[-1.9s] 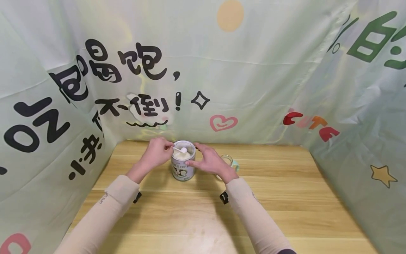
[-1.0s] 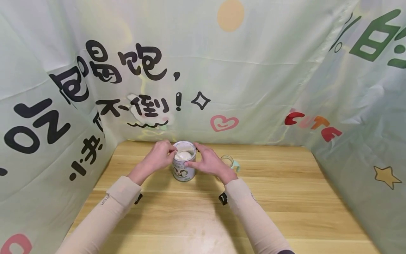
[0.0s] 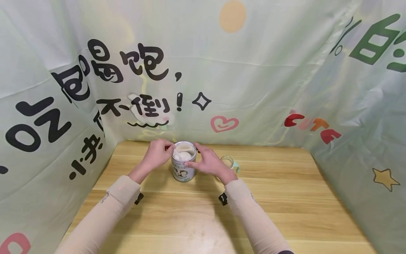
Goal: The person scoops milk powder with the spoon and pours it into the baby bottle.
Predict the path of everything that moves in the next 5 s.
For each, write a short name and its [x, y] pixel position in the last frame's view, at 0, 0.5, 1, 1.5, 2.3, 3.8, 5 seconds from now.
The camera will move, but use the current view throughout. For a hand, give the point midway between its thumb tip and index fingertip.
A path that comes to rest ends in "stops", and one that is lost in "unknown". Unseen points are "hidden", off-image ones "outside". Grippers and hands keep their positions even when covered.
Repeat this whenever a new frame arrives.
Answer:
white plastic measuring spoon: [177, 152] [177, 151] [178, 150] [178, 149] [184, 142] [210, 147] [219, 152]
left hand: [177, 148] [173, 144] [170, 143] [169, 142] [174, 136] [202, 141] [213, 146]
right hand: [191, 153] [191, 154] [191, 153] [191, 154] [201, 152] [227, 160] [225, 166]

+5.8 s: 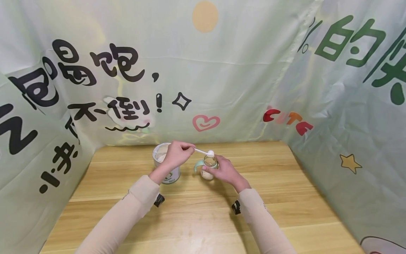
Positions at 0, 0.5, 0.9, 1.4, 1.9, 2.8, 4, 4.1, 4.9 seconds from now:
white plastic measuring spoon: [202, 152] [202, 153] [203, 153] [203, 154] [202, 157] [201, 151] [177, 142] [174, 142] [158, 146]
left hand: [198, 149] [198, 151] [198, 151] [198, 151] [199, 153] [195, 149] [167, 139] [164, 139] [147, 143]
right hand: [209, 165] [209, 165] [209, 165] [209, 165] [209, 164] [209, 162] [199, 154] [196, 153] [178, 154]

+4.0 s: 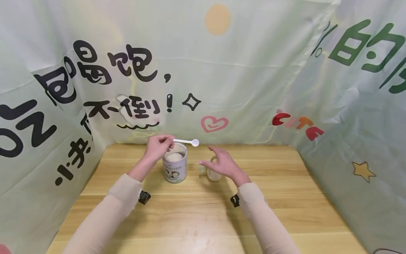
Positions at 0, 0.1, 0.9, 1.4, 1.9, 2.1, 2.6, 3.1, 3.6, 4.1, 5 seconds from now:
white plastic measuring spoon: [186, 142] [183, 142] [167, 145] [163, 147] [166, 151] [169, 151] [171, 153] [171, 152] [172, 156] [172, 156] [170, 153]
left hand: [176, 138] [173, 139] [157, 142] [154, 144] [160, 148] [163, 149] [167, 151] [170, 152] [173, 154] [174, 155] [168, 147]
right hand: [207, 154] [204, 153] [187, 154] [182, 154] stops

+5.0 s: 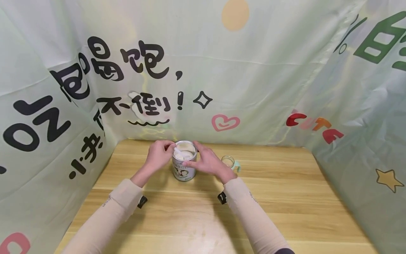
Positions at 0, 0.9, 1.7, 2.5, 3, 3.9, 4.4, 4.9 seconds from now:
white plastic measuring spoon: [180, 152] [179, 148] [181, 144] [196, 144] [206, 147] [216, 150] [220, 151] [221, 153]
left hand: [178, 145] [170, 143] [172, 140] [187, 139] [199, 141] [210, 144] [215, 146] [216, 150]
right hand: [189, 152] [189, 152] [198, 152] [214, 152] [222, 154] [229, 162] [229, 165] [228, 166]

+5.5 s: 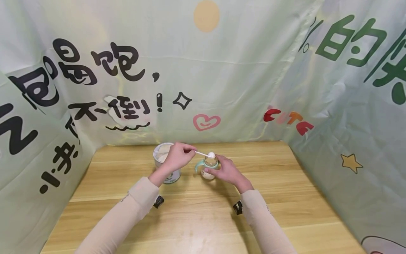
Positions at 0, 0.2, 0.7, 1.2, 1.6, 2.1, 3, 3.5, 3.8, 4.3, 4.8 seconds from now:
white plastic measuring spoon: [203, 154] [203, 155] [203, 155] [203, 157] [203, 156] [202, 153] [200, 150] [191, 148] [185, 146] [178, 145] [170, 145]
left hand: [199, 152] [199, 153] [199, 153] [199, 155] [199, 154] [197, 151] [193, 146] [184, 144] [177, 143] [169, 142] [161, 141]
right hand: [211, 164] [210, 164] [211, 163] [211, 163] [211, 163] [211, 162] [213, 159] [210, 156] [207, 154] [199, 153] [191, 153]

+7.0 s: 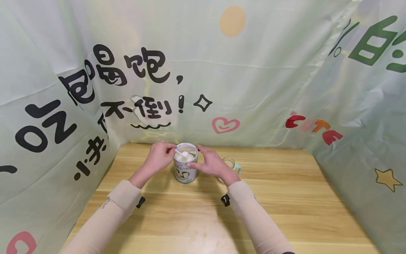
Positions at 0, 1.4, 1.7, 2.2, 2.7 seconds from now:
left hand: [177, 149] [182, 155] [183, 156] [183, 155] [179, 150]

